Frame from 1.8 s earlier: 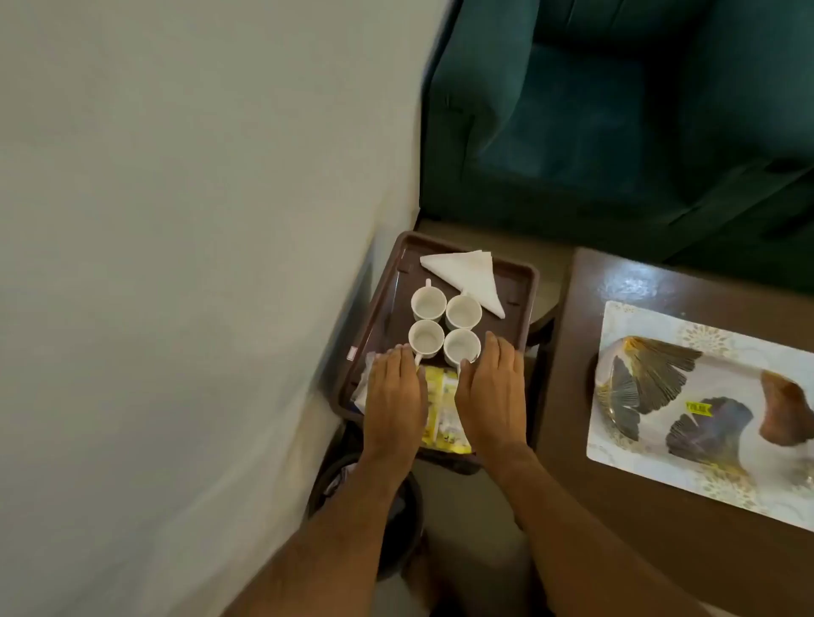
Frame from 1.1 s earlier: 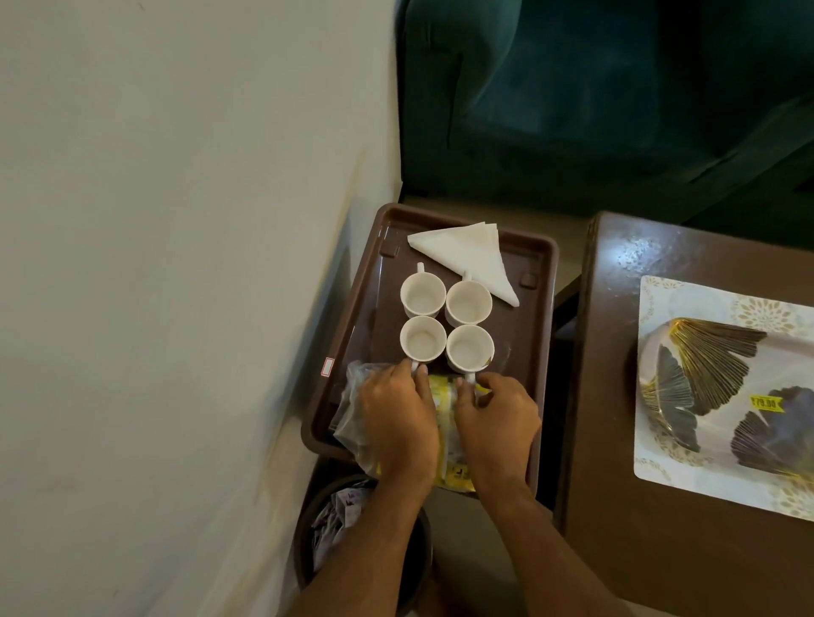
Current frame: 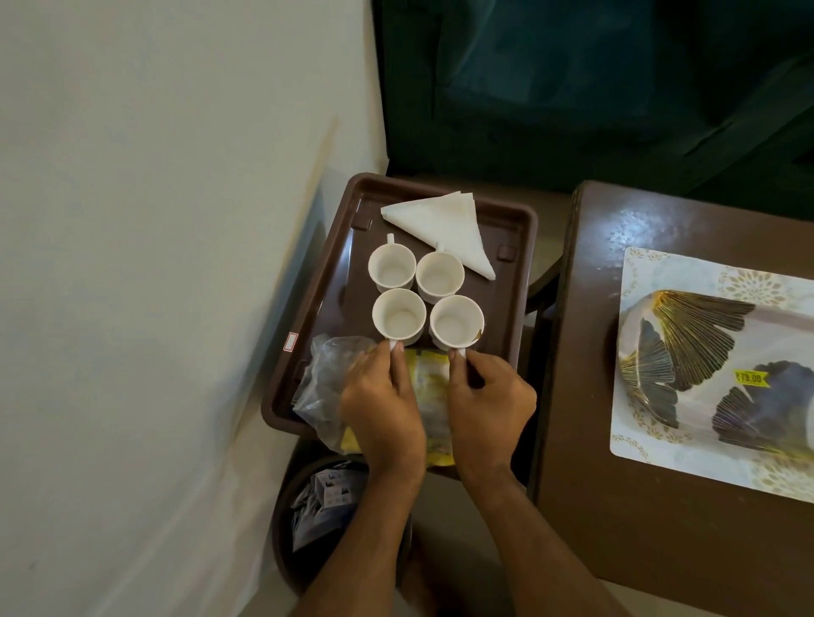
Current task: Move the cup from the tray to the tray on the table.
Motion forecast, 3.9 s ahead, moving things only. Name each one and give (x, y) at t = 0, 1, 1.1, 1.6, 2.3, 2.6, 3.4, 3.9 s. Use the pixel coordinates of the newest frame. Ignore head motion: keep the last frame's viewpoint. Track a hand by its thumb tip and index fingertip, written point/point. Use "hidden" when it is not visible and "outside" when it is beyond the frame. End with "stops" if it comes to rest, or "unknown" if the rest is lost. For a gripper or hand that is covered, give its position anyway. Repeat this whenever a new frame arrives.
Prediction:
white patterned cup: (398, 315) (739, 365) (755, 373) (757, 397) (755, 394) (756, 394) (745, 395) (745, 395)
white patterned cup: (455, 322) outside outside outside outside outside (812, 408) (812, 408)
left hand: (391, 343)/(403, 359) (745, 401)/(723, 389) (762, 408)/(741, 398) (756, 429)/(745, 421) (760, 426)/(750, 423) (764, 425)/(747, 423) (771, 430)/(721, 400) (528, 324)/(497, 292)
right hand: (461, 354)/(454, 361) (809, 416)/(799, 421) outside outside outside outside outside (581, 317)/(609, 296)

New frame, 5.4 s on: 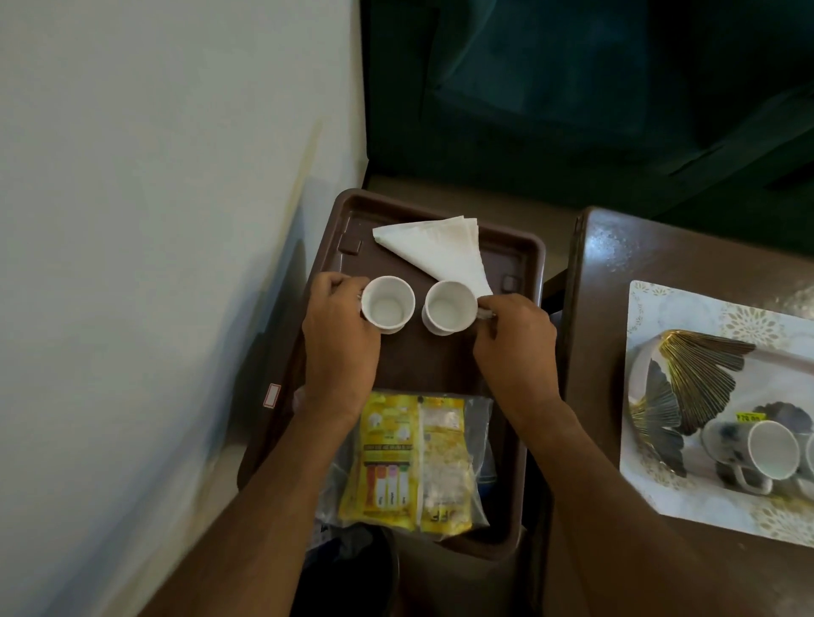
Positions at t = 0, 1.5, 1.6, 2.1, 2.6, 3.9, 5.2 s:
white patterned cup: (388, 304) (429, 318) (454, 317) (672, 346) (783, 362) (765, 365) (745, 371)
white patterned cup: (449, 308) (499, 319) (527, 318) (748, 351) outside (809, 376) (791, 383)
left hand: (362, 305)/(363, 282) (431, 350)/(432, 369) (457, 349)/(458, 374) (685, 380)/(669, 399) (790, 381)/(763, 386) (806, 390)/(772, 336) (791, 395)/(746, 347)
right hand: (494, 319)/(479, 310) (507, 350)/(504, 356) (536, 349)/(533, 354) (773, 382)/(764, 384) outside outside (796, 404)/outside

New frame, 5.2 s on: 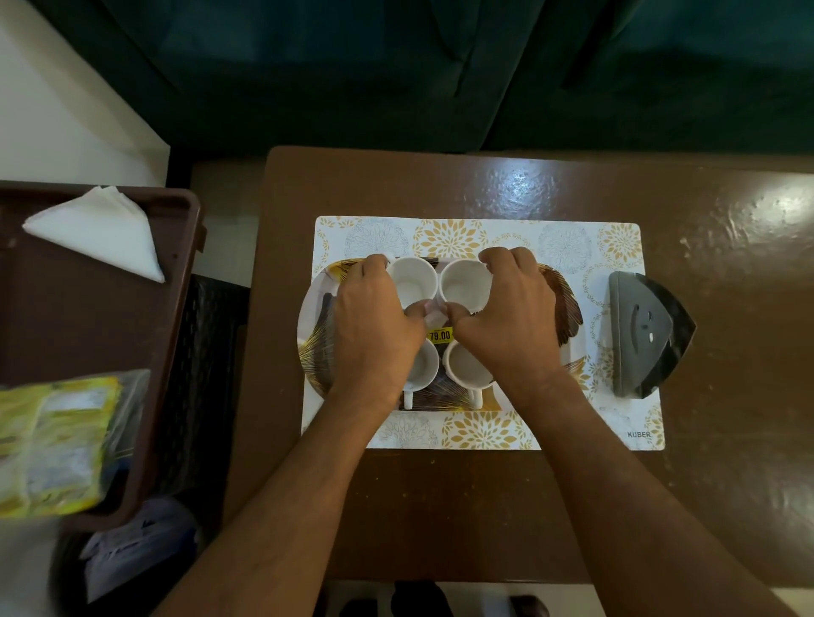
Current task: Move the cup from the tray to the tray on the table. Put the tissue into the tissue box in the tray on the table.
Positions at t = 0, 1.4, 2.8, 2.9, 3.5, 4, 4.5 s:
left hand: (433, 298)/(388, 258) (430, 302)/(387, 250) (440, 371)/(405, 322) (440, 372)/(404, 322) (371, 348)/(318, 294) (132, 292)/(75, 246) (52, 235)/(14, 192)
right hand: (443, 306)/(483, 259) (452, 311)/(484, 260) (453, 371)/(489, 328) (452, 372)/(490, 328) (404, 349)/(456, 294) (197, 286)/(242, 229) (105, 236)/(128, 203)

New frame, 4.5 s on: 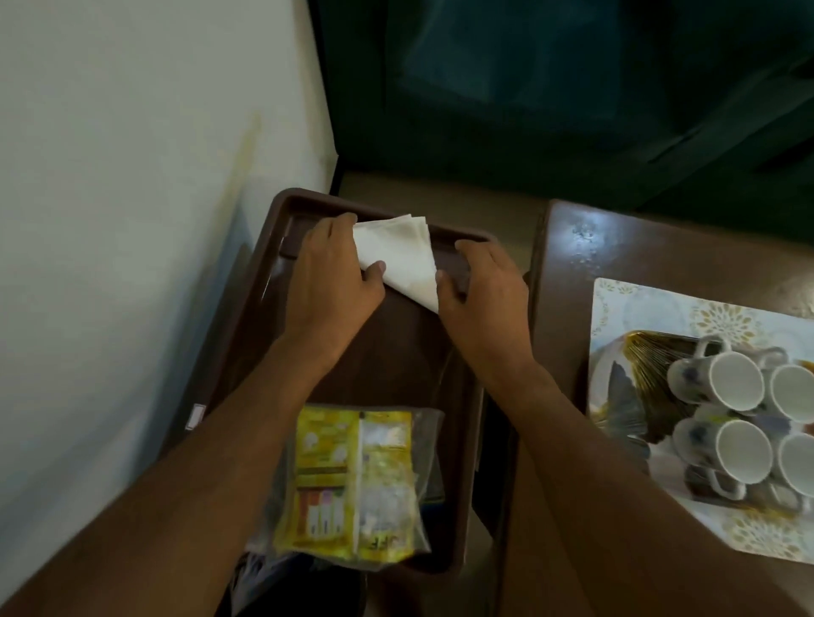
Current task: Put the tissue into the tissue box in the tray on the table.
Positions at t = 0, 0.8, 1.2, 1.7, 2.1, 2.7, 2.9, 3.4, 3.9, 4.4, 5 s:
folded white tissues: (399, 253) (396, 269) (414, 283) (560, 336) (758, 385) outside outside outside outside outside outside
left hand: (381, 262)/(350, 213) (369, 296)/(350, 256) (377, 282)/(374, 263) (501, 322)/(505, 317) (675, 347)/(673, 342) outside outside outside outside outside outside
right hand: (443, 275)/(462, 244) (417, 275)/(431, 251) (439, 289)/(447, 264) (573, 341)/(593, 299) (768, 396)/(792, 346) outside outside outside outside outside outside

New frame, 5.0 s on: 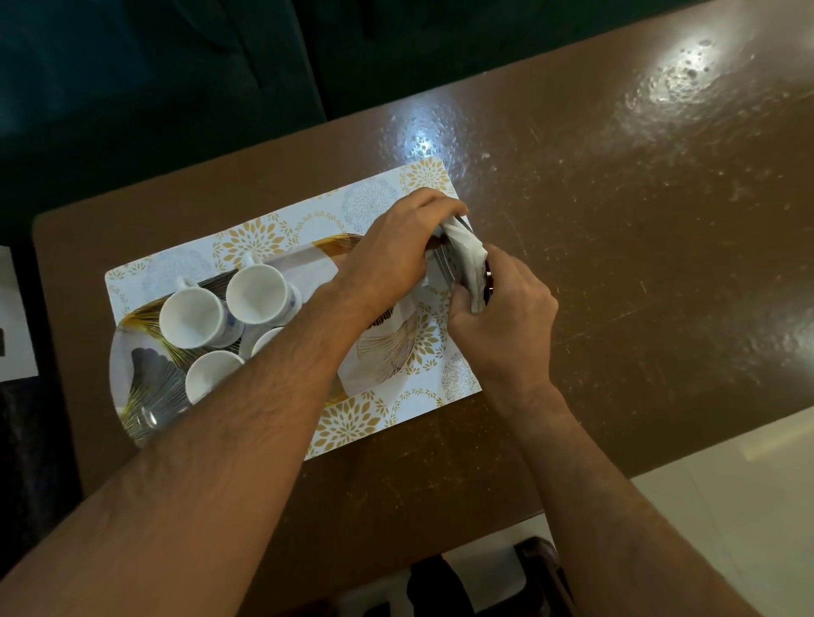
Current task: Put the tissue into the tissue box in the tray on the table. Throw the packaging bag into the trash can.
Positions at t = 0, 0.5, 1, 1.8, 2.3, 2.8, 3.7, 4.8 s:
folded white tissues: (468, 256) (465, 257) (441, 275) hidden hidden hidden hidden hidden
left hand: (418, 245)/(461, 210) (424, 241)/(440, 191) (240, 282)/(219, 227) outside outside outside outside outside
right hand: (460, 280)/(473, 255) (451, 279)/(488, 241) (317, 270)/(358, 226) outside outside outside outside outside

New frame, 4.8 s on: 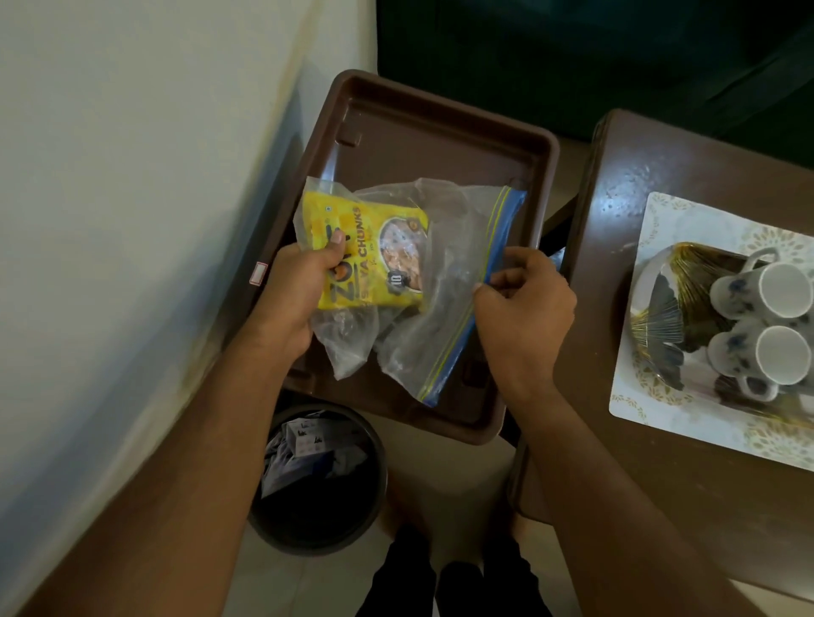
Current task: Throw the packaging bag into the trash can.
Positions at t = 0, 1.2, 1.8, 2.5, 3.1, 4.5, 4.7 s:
clear zip bag with blue seal: (407, 280) (429, 275) (438, 277) (392, 266) (375, 287) (401, 316) (403, 318)
yellow soya chunks packet: (365, 253) (402, 246) (440, 253) (470, 245) (491, 232) (435, 242) (435, 242)
left hand: (345, 233)/(354, 246) (336, 238)/(360, 241) (341, 234)/(350, 224) (348, 221)/(334, 188) (362, 226)/(336, 211) (353, 307)/(335, 267) (334, 297)/(308, 269)
right hand: (489, 287)/(507, 248) (443, 268)/(438, 255) (449, 265)/(443, 243) (477, 254)/(466, 239) (491, 241)/(494, 229) (450, 287)/(458, 253) (483, 283)/(474, 245)

